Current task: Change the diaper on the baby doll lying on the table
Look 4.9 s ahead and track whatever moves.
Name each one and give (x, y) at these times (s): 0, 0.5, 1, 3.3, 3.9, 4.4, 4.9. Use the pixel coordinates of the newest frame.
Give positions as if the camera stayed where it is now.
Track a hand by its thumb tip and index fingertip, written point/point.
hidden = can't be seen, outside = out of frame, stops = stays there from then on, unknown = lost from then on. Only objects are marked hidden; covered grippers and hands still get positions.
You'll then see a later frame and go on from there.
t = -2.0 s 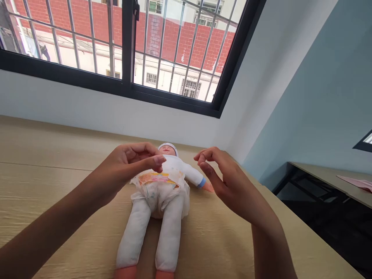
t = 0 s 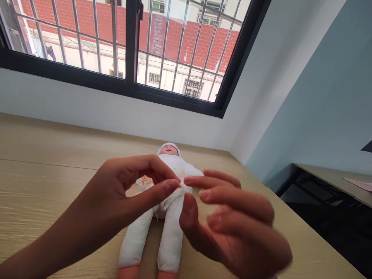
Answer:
thin white thread: (179, 186) (178, 184) (185, 181) hidden (205, 198) (195, 208) (184, 186)
left hand: (182, 180)/(179, 189) (177, 184)/(173, 192) (174, 205)/(172, 208) unknown
right hand: (192, 200)/(210, 232) (188, 193)/(206, 219) (196, 187)/(209, 205) unknown

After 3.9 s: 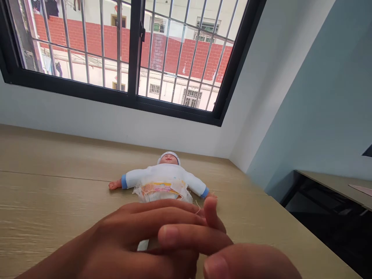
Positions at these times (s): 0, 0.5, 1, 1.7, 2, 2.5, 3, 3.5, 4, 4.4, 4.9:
thin white thread: (199, 208) (191, 219) (181, 197) (176, 211) (171, 191) (177, 197) (180, 211) (176, 228) (170, 215) (184, 221) hidden
left hand: (175, 225)/(196, 219) (186, 218)/(186, 221) (177, 195)/(173, 201) (177, 208)/(169, 216) (163, 183)/(159, 189) (179, 195)/(172, 204) (182, 209)/(176, 216) (180, 212)/(175, 222) (177, 194)/(169, 207) (176, 227)/(175, 217) (190, 240)/(182, 232)

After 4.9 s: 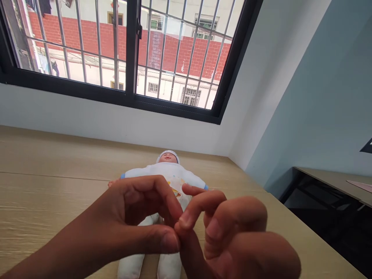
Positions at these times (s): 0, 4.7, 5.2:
left hand: (187, 237)/(179, 230) (162, 262)/(183, 217) (184, 222)/(196, 187)

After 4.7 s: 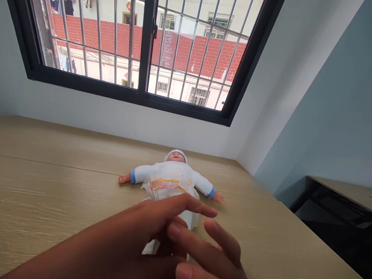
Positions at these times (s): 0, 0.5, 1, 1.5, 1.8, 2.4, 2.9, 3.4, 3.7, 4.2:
thin white thread: hidden (188, 184) (194, 191) (194, 192) (194, 193) (194, 194) (191, 202) stops
left hand: (181, 261)/(200, 218) (207, 223)/(216, 189) (201, 214)/(209, 204) (209, 229)/(201, 226) (215, 249)/(189, 240) (208, 236)/(208, 191) (208, 225)/(210, 186) (210, 229)/(209, 188) (206, 228)/(198, 229) (203, 223)/(198, 226)

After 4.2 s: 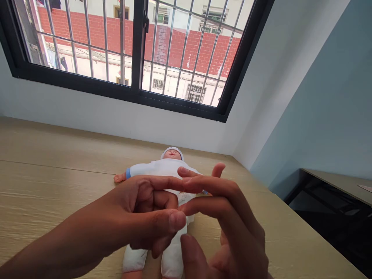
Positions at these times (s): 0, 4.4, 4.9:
left hand: (192, 216)/(188, 220) (182, 205)/(193, 188) (192, 229)/(198, 195)

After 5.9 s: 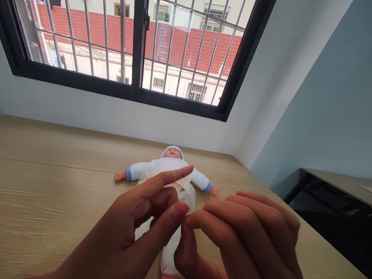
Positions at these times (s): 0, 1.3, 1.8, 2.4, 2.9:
thin white thread: (176, 188) (180, 195) (181, 197) (181, 197) (200, 193)
left hand: (193, 197)/(187, 168) (201, 211)/(197, 181) (197, 210)/(197, 184) (192, 209)/(197, 184) (203, 237)/(189, 181)
right hand: (195, 209)/(194, 223) (190, 214)/(195, 233) (194, 215)/(196, 233) (204, 216)/(201, 235) (222, 221)/(252, 210)

